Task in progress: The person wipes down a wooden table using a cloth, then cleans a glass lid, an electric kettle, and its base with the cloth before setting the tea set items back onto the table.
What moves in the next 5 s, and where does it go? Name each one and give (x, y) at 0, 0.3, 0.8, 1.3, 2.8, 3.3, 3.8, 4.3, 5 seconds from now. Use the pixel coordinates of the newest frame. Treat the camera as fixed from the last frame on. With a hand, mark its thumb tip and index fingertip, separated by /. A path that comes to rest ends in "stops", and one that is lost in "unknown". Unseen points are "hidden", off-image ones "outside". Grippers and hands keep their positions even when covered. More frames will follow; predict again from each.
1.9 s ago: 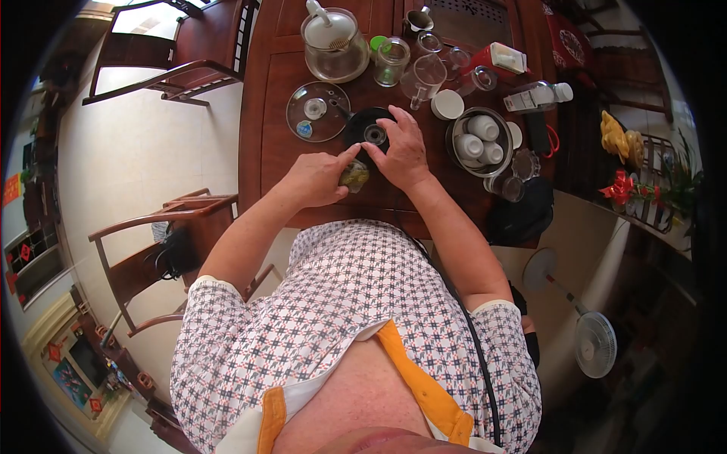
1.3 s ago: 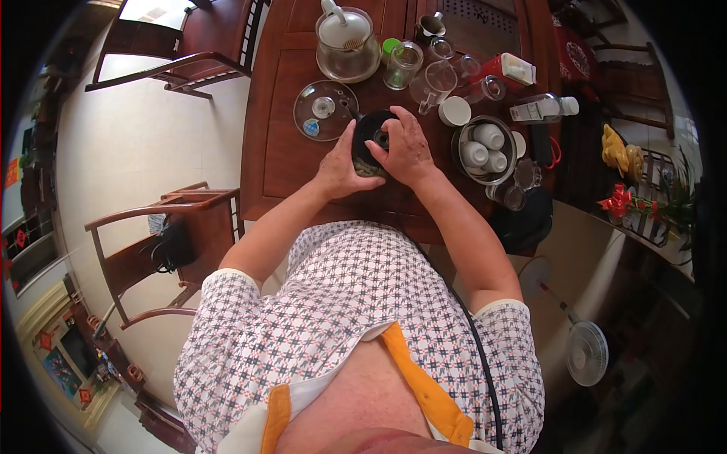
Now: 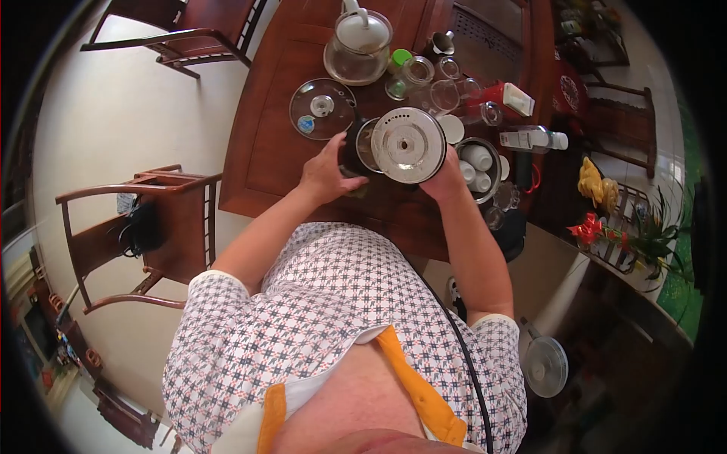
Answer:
black kettle lid with steel underside: (408, 145) (393, 157) (386, 164) (384, 165) (391, 175) (385, 169) (382, 171) (382, 172) (355, 157)
left hand: (363, 181)/(345, 133) (358, 171)/(354, 156) (375, 174)/(376, 154) (372, 174)/(373, 158) (376, 184)/(380, 168) (374, 178)/(376, 160) (371, 178)/(374, 164) (367, 178)/(372, 166) (340, 184)/(342, 140)
right hand: (413, 141)/(404, 125) (410, 153)/(396, 136) (396, 173)/(384, 150) (393, 175)/(388, 147) (405, 173)/(388, 160) (396, 174)/(388, 155) (393, 178)/(388, 154) (393, 175)/(382, 156) (368, 154)/(360, 142)

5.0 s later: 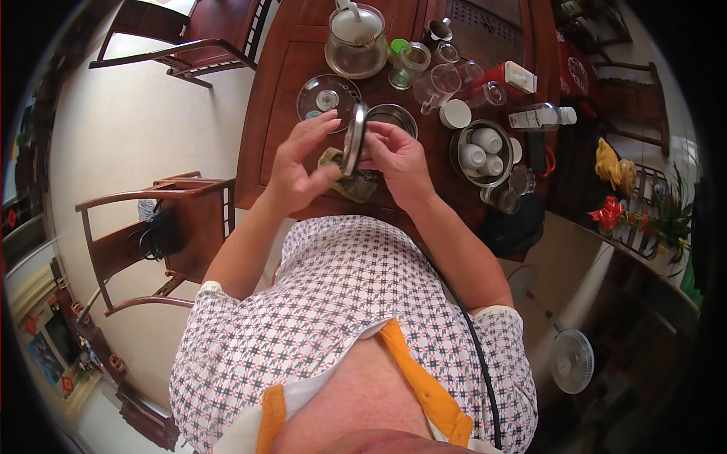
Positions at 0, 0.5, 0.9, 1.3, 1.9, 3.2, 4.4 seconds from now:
black kettle lid with steel underside: (354, 140) (293, 155) (290, 153) (311, 153) (320, 163) (333, 158) (350, 122)
yellow-green cloth: (351, 184) (334, 175) (341, 182) (354, 196) (367, 195) (406, 170) (449, 145)
left hand: (339, 166)/(338, 122) (271, 153)/(282, 141) (270, 149)/(278, 137) (298, 148)/(306, 139) (324, 171)/(318, 143) (324, 144)/(335, 123) (352, 131)/(345, 112)
right hand: (365, 135)/(359, 125) (347, 184)/(346, 168) (347, 188)/(349, 184) (388, 145)/(366, 152) (375, 163)/(369, 170) (411, 139)/(406, 124) (370, 152)/(365, 138)

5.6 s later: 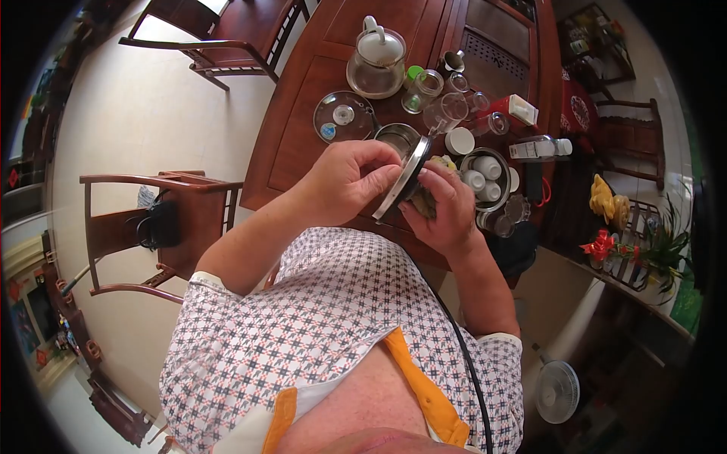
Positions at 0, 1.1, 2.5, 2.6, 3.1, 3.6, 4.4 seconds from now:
black kettle lid with steel underside: (402, 178) (396, 151) (384, 114) (387, 113) (361, 107) (391, 141) (412, 138)
yellow-green cloth: (428, 193) (404, 191) (374, 174) (377, 177) (374, 181) (411, 207) (431, 186)
left hand: (400, 172)/(399, 172) (389, 152)/(398, 140) (365, 117)/(375, 103) (367, 113)/(379, 102) (312, 96)/(353, 91) (354, 121)/(381, 121) (387, 182)/(362, 110)
right hand: (397, 200)/(420, 168) (397, 170)/(414, 139) (373, 174)/(380, 163) (372, 174)/(380, 161) (375, 191)/(379, 181) (406, 176)/(400, 165) (415, 168)/(426, 156)

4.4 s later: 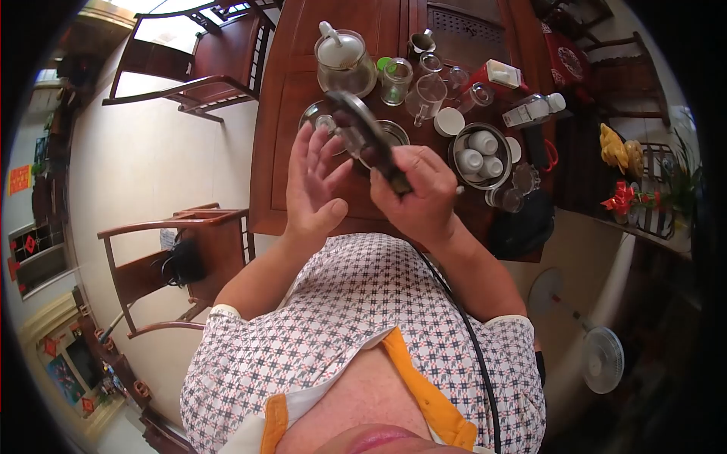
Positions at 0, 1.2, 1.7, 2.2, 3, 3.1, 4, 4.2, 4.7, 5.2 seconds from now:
black kettle lid with steel underside: (366, 138) (403, 198) (392, 172) (416, 155) (408, 158) (407, 166) (411, 181) (405, 174) (412, 176) (412, 175)
yellow-green cloth: (398, 183) (434, 185) (424, 187) (378, 182) (423, 203) (423, 174) (427, 195) (457, 206) (432, 207) (430, 205)
left hand: (346, 191)/(314, 124) (379, 186)/(425, 174) (351, 143)/(401, 139) (362, 143)/(412, 152) (380, 132)/(412, 132) (391, 137)/(425, 141) (393, 150)/(419, 155) (378, 138)/(410, 141) (392, 149)/(418, 155) (397, 152)/(420, 154)
right hand: (378, 168)/(384, 153) (438, 150)/(447, 133) (416, 185)/(429, 168) (382, 195)/(387, 176) (415, 198)/(427, 174) (418, 180)/(432, 155) (423, 200)/(431, 179) (453, 192)/(461, 172) (431, 219)/(423, 181) (427, 211)/(425, 177)

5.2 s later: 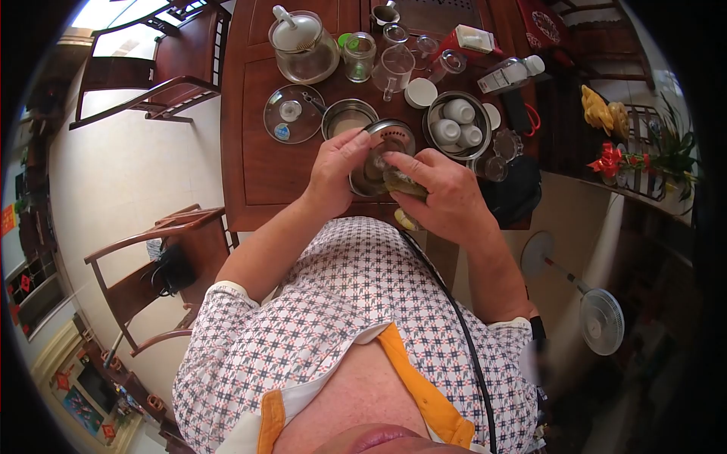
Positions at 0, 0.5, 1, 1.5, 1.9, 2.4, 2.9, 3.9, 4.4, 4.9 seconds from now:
black kettle lid with steel underside: (379, 155) (367, 154) (369, 154) (376, 162) (382, 144) (277, 141) (345, 125) (361, 126) (352, 125) (352, 125)
yellow-green cloth: (403, 186) (420, 165) (412, 189) (412, 182) (412, 175) stops
left hand: (360, 133)/(386, 132) (340, 125)/(371, 123) (341, 123)/(367, 122) (353, 133)/(381, 145) (369, 151)/(383, 149) (251, 130)/(269, 121) (364, 160)/(347, 114) (357, 141)/(359, 122) (368, 125)/(342, 107) (327, 130)/(320, 117)
right hand: (401, 193)/(394, 156) (411, 158)/(417, 139) (410, 183)/(418, 168) (380, 175)/(389, 159) (379, 173)/(391, 156) (397, 181)/(411, 156) (421, 185)/(428, 171) (398, 177)/(404, 162) (398, 183)/(404, 169) (344, 152)/(361, 101)

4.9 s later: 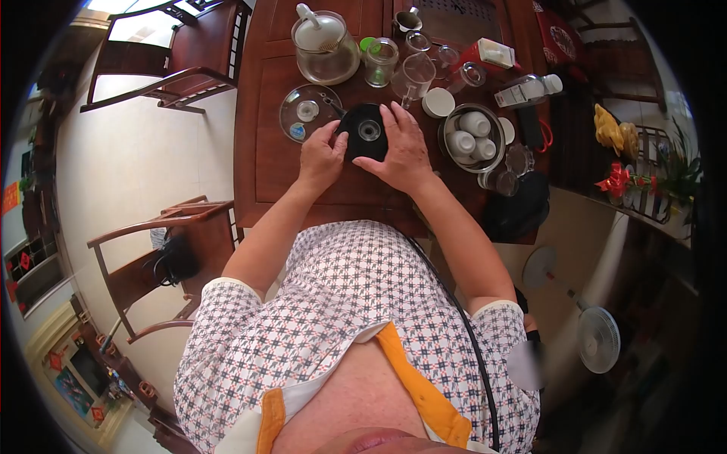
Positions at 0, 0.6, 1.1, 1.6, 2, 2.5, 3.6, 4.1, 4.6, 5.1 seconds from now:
yellow-green cloth: (430, 188) (430, 188) (430, 188) (460, 202) (392, 142) (402, 147) (395, 130) (337, 175) (296, 106) (377, 97)
left hand: (345, 134)/(339, 120) (348, 135)/(341, 117) (325, 178)/(322, 167) (341, 169)/(332, 140) (369, 163)/(375, 108) (365, 163)/(371, 104) (367, 159)/(366, 101) (345, 215)/(327, 138) (323, 114)/(315, 84) (380, 113)/(374, 91)
right hand: (361, 157)/(382, 108) (352, 154)/(361, 106) (439, 209)/(447, 199) (467, 197)/(471, 185) (388, 165)/(406, 137) (391, 171)/(401, 152) (390, 132)/(398, 128) (372, 175)/(365, 158) (387, 176)/(413, 139) (357, 165)/(391, 110)

